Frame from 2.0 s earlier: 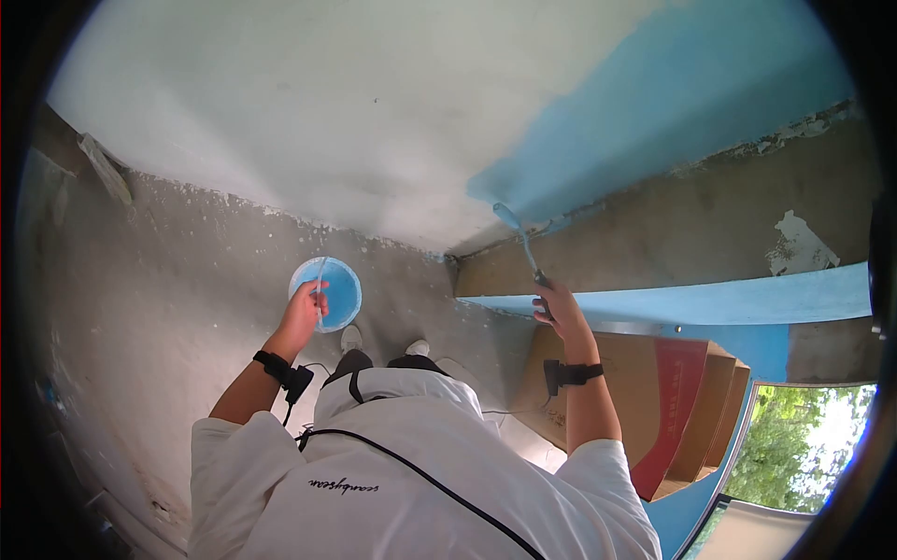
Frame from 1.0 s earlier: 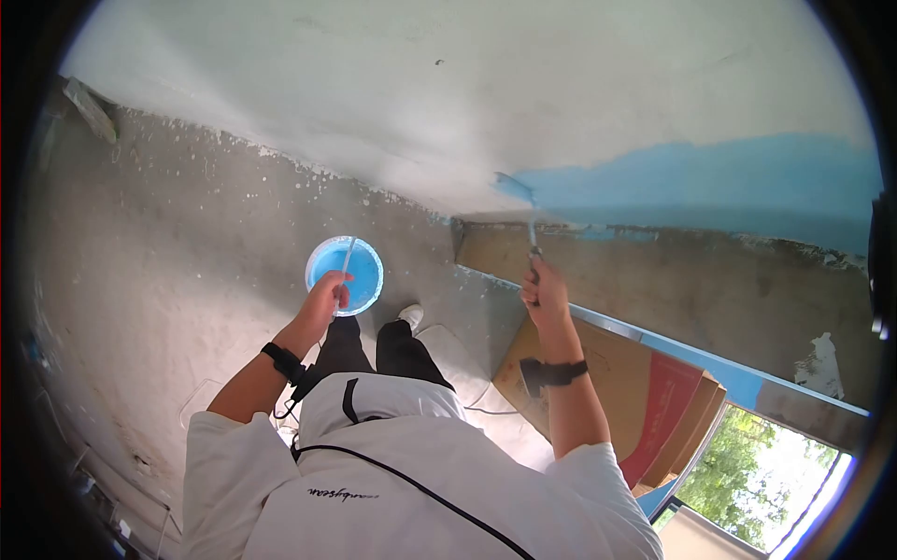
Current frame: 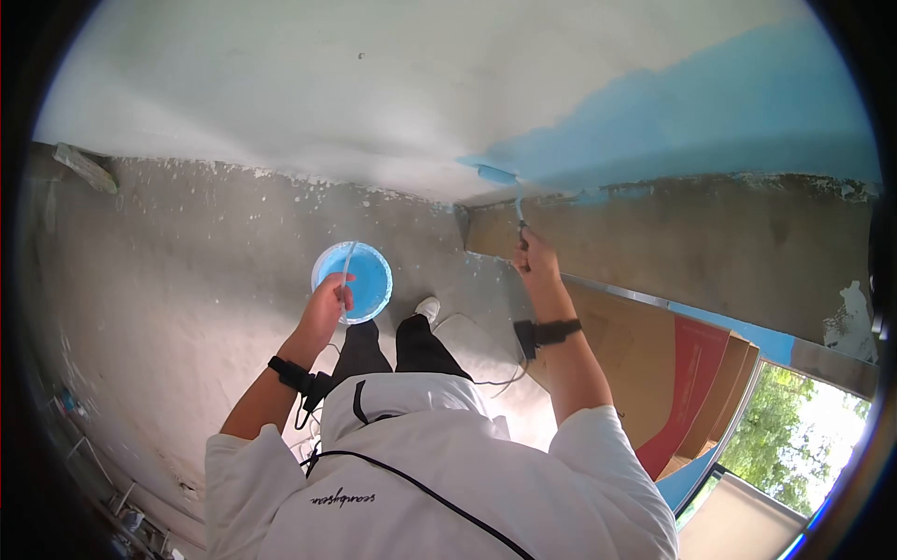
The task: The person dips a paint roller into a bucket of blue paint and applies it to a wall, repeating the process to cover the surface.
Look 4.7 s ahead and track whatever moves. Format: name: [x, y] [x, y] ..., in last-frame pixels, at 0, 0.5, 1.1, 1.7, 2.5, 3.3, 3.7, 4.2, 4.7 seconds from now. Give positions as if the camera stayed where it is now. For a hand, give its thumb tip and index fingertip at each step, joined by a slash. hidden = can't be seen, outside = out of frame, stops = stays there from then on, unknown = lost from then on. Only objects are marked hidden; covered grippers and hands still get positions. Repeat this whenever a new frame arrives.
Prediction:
bucket of blue paint: [352, 281] [372, 279] [391, 284] [397, 292] [406, 305] [435, 366] [405, 409] [391, 422] [459, 449]
small paint roller: [519, 200] [521, 204] [537, 212] [545, 214] [548, 248] [515, 350] [444, 376] [419, 387] [484, 391]
left hand: [338, 276]/[352, 281] [351, 277]/[365, 282] [367, 279]/[380, 284] [372, 285]/[384, 287] [383, 290]/[392, 293] [418, 348]/[439, 334] [395, 394]/[421, 385] [380, 402]/[402, 397] [446, 448]/[462, 435]
right hand: [525, 228]/[522, 235] [522, 229]/[519, 236] [532, 238]/[529, 246] [540, 239]/[534, 250] [534, 283]/[531, 287] [549, 416]/[554, 399] [487, 420]/[500, 406] [464, 423]/[476, 417] [524, 435]/[531, 417]

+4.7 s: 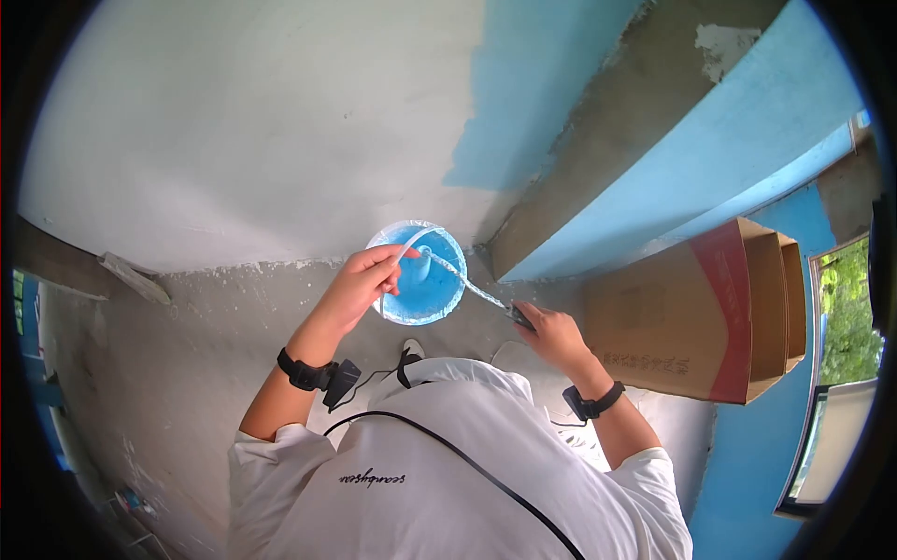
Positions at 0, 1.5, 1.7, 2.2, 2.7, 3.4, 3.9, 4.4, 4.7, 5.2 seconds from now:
bucket of blue paint: [416, 272] [466, 263] [432, 252] [400, 229] [391, 229] [436, 225] [440, 223] [422, 224] [394, 236] [377, 260]
small paint roller: [461, 279] hidden [438, 263] [444, 260] [439, 263] [456, 266] [462, 259] [484, 225] [475, 199] [467, 203]
left hand: [399, 257]/[416, 259] [419, 245]/[426, 244] [399, 235]/[411, 234] [373, 221]/[388, 221] [377, 227]/[387, 226] [417, 226]/[425, 227] [422, 224]/[431, 224] [404, 227]/[411, 227] [376, 241]/[383, 240] [363, 264]/[371, 263]
right hand: [519, 323]/[519, 303] [459, 332]/[461, 320] [472, 307]/[467, 297] [477, 319]/[483, 307] [463, 317]/[474, 322] [481, 309]/[487, 316] [482, 298]/[490, 309] [494, 268]/[488, 283] [479, 231]/[475, 244] [475, 225]/[472, 236]

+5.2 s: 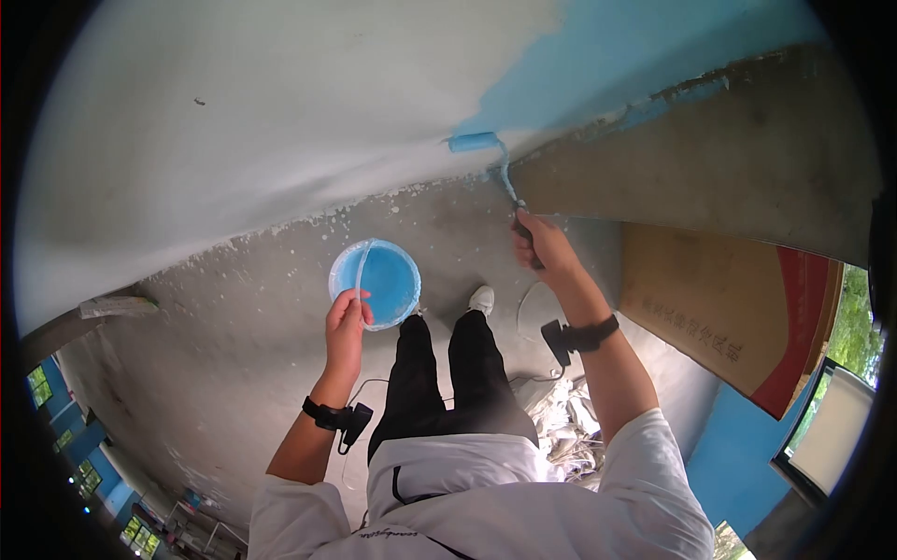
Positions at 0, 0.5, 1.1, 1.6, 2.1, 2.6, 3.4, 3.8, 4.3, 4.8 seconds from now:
bucket of blue paint: [374, 284] [377, 278] [380, 286] [395, 286] [398, 285] [409, 287] [429, 284] [429, 287] [431, 285] [421, 287]
small paint roller: [503, 169] [471, 171] [555, 157] [519, 162] [529, 157] [566, 152] [580, 152] [560, 153] [564, 147] [581, 140]
left hand: [355, 298]/[366, 293] [358, 299]/[370, 297] [361, 307]/[373, 304] [372, 303]/[384, 300] [378, 307]/[391, 304] [389, 307]/[399, 304] [398, 304]/[409, 300] [399, 303]/[409, 299] [400, 307]/[410, 303] [392, 305]/[402, 301]
right hand: [521, 210]/[516, 228] [483, 208]/[481, 226] [567, 212]/[558, 230] [530, 192]/[527, 208] [536, 199]/[531, 215] [577, 203]/[568, 218] [575, 203]/[566, 218] [557, 184]/[553, 196] [561, 186]/[556, 200] [587, 192]/[580, 209]

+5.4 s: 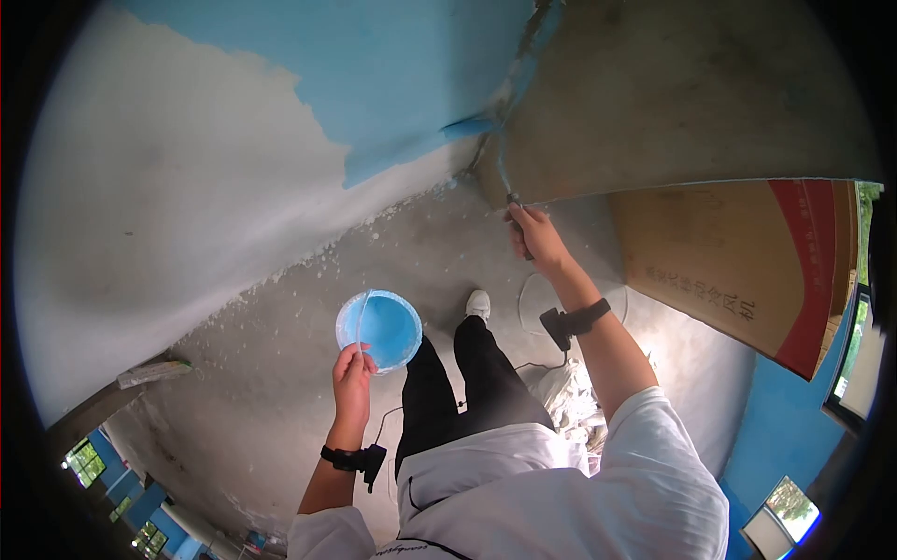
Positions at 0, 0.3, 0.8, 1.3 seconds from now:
small paint roller: [499, 153] [471, 166] [476, 165] [534, 138]
right hand: [511, 205]/[509, 221] [477, 198]/[480, 215] [480, 202]/[481, 220] [547, 212]/[541, 227]

